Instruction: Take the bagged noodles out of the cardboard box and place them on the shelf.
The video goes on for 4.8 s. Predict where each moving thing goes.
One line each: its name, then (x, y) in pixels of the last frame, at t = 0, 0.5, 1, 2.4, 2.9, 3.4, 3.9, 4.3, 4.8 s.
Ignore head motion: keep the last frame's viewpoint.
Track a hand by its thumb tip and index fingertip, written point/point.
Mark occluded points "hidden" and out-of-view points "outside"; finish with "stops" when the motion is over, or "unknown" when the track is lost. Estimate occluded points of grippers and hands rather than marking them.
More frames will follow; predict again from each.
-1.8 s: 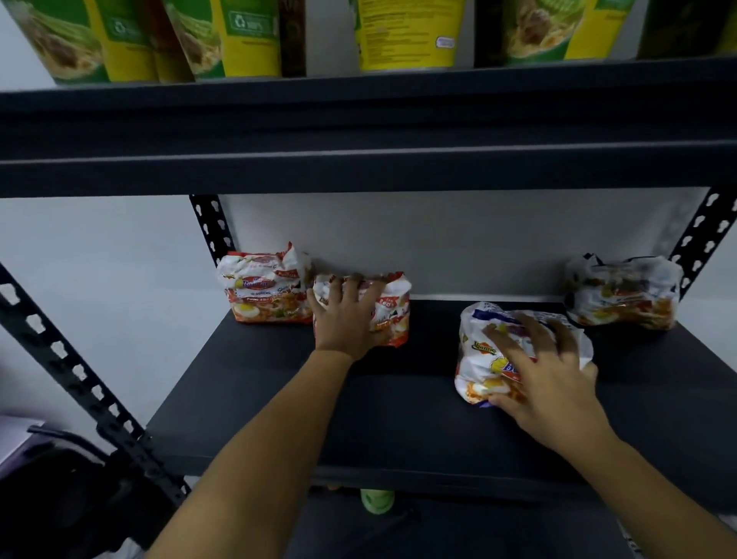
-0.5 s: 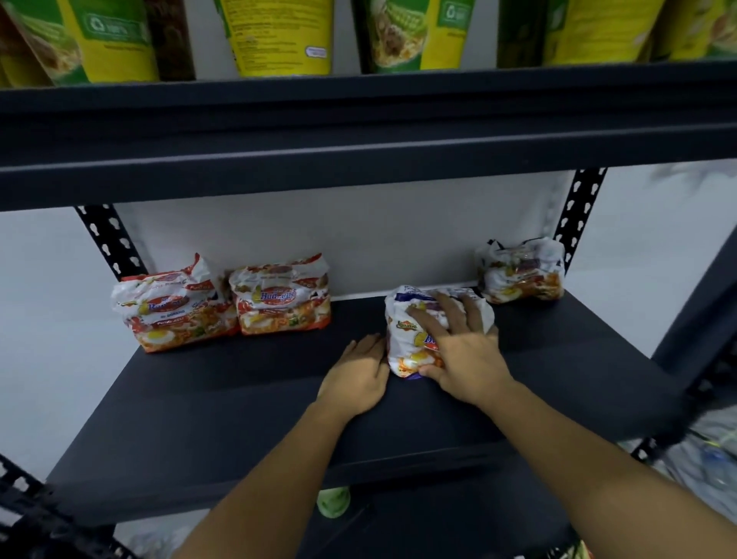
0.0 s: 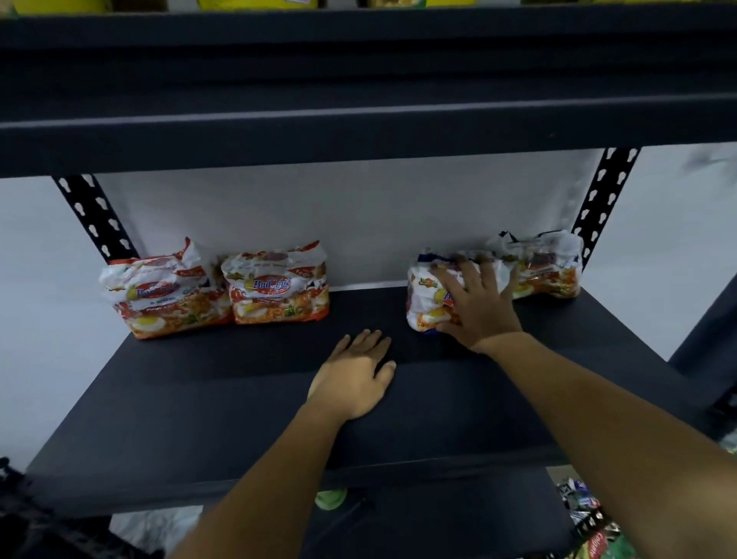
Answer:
blue-trimmed noodle bag: (455, 293) (455, 271) (450, 268) (454, 271) (454, 271) (454, 271) hidden hidden hidden
left hand: (390, 358)/(387, 331) (389, 354)/(387, 329) (389, 354)/(387, 328) (382, 430)/(374, 393) outside outside outside outside outside
right hand: (438, 335)/(441, 269) (431, 304)/(440, 243) (433, 301)/(438, 238) (425, 411)/(423, 376) outside outside outside outside outside

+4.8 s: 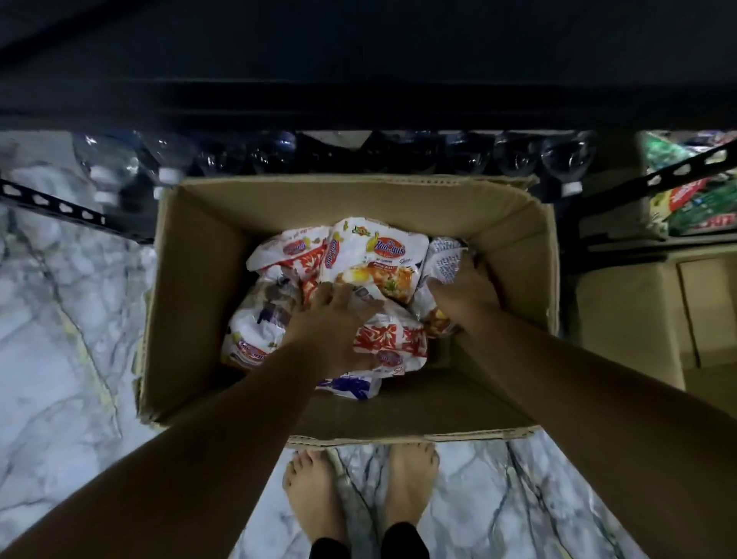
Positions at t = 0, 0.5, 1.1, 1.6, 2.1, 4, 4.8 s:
red-trimmed noodle bag: (378, 337) (372, 334) (341, 302) (274, 260) (273, 256) (275, 273) (284, 271)
blue-trimmed noodle bag: (443, 282) (439, 282) (444, 307) (344, 323) (345, 331) (419, 323) (370, 307)
left hand: (380, 360)/(383, 296) (359, 329)/(359, 299) (317, 312)/(304, 291) (265, 263)/(239, 264) (306, 281)/(275, 244) (271, 300)/(279, 236) (328, 248)/(288, 210)
right hand: (427, 276)/(468, 247) (416, 289)/(465, 255) (430, 326)/(464, 265) (347, 308)/(341, 272) (340, 304)/(353, 279) (427, 320)/(402, 273) (358, 344)/(343, 271)

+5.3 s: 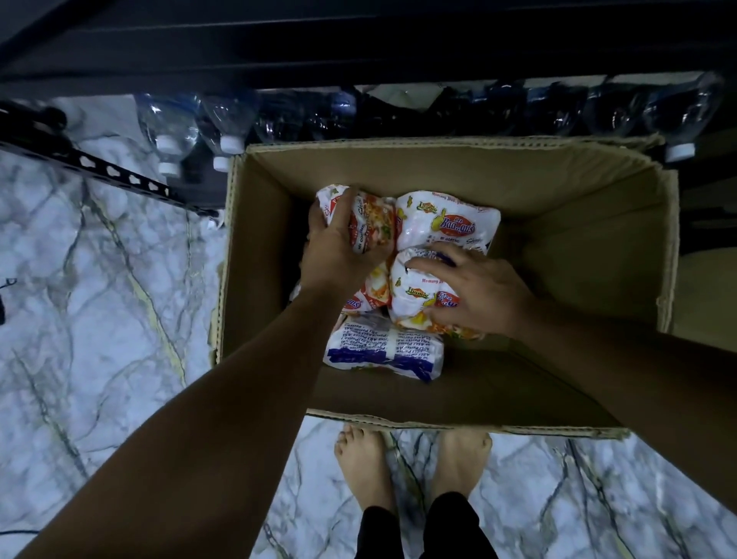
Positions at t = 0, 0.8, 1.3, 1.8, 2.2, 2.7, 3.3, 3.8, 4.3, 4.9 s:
red-trimmed noodle bag: (351, 244) (312, 412) hidden hidden hidden hidden hidden hidden hidden hidden

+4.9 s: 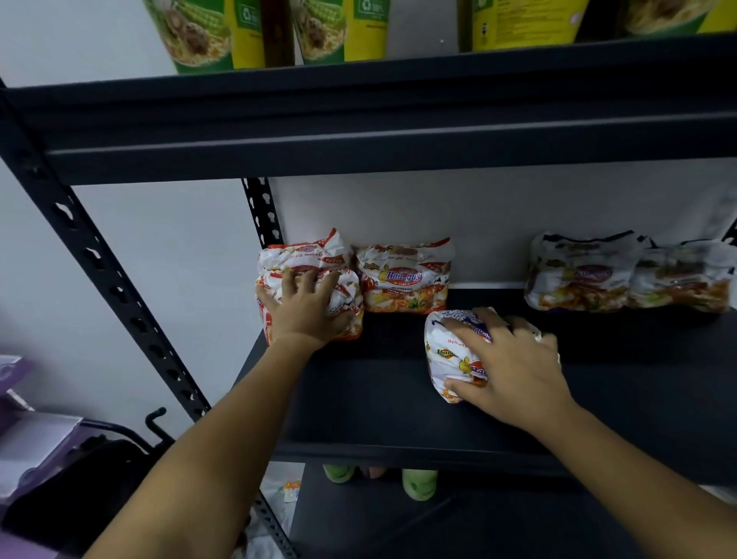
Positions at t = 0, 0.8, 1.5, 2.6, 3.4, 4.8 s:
blue-trimmed noodle bag: (478, 355) (507, 375) (712, 412) outside outside outside
left hand: (354, 309)/(334, 270) (423, 391)/(412, 357) (580, 425)/(553, 376) (655, 408)/(609, 358) (650, 400)/(607, 353) (598, 527)/(570, 469)
right hand: (448, 388)/(451, 321) (453, 388)/(458, 322) (612, 419)/(626, 349) (701, 348)/(699, 283) (697, 329)/(711, 263) (693, 552)/(649, 484)

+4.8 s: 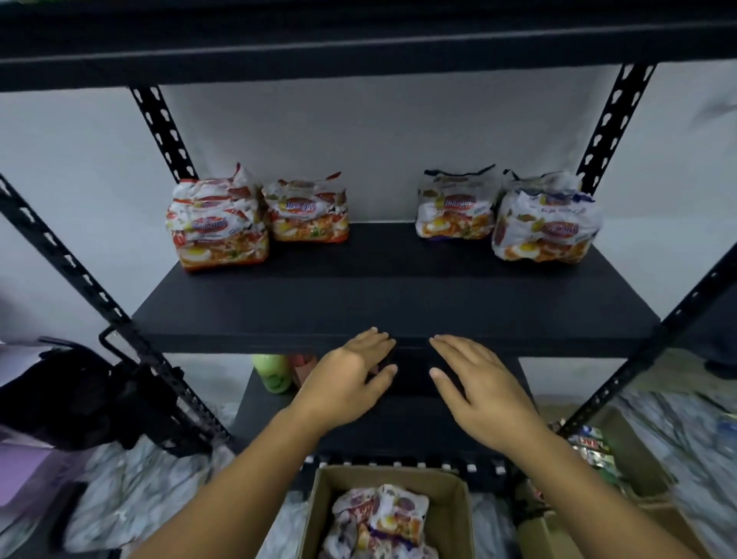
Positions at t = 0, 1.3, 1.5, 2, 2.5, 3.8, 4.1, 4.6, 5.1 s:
red-trimmed noodle bag: (356, 506) (356, 506) (356, 506) (356, 506) (357, 510) (379, 514) (381, 515) (384, 517) (387, 529)
blue-trimmed noodle bag: (400, 515) (400, 515) (400, 515) (400, 515) (392, 514) (419, 555) (419, 556) outside outside
left hand: (392, 366)/(391, 335) outside/(329, 548) outside/(336, 543) (352, 546)/(345, 520) (357, 515)/(352, 496) (370, 506)/(369, 491) (374, 518)/(378, 506) (369, 513)/(377, 497) (386, 539)/(406, 500)
right hand: (436, 369)/(432, 337) outside outside/(402, 553) outside/(378, 539) (389, 516)/(398, 491) outside/(421, 533) outside/(422, 534) outside/(421, 538) outside/(422, 535)

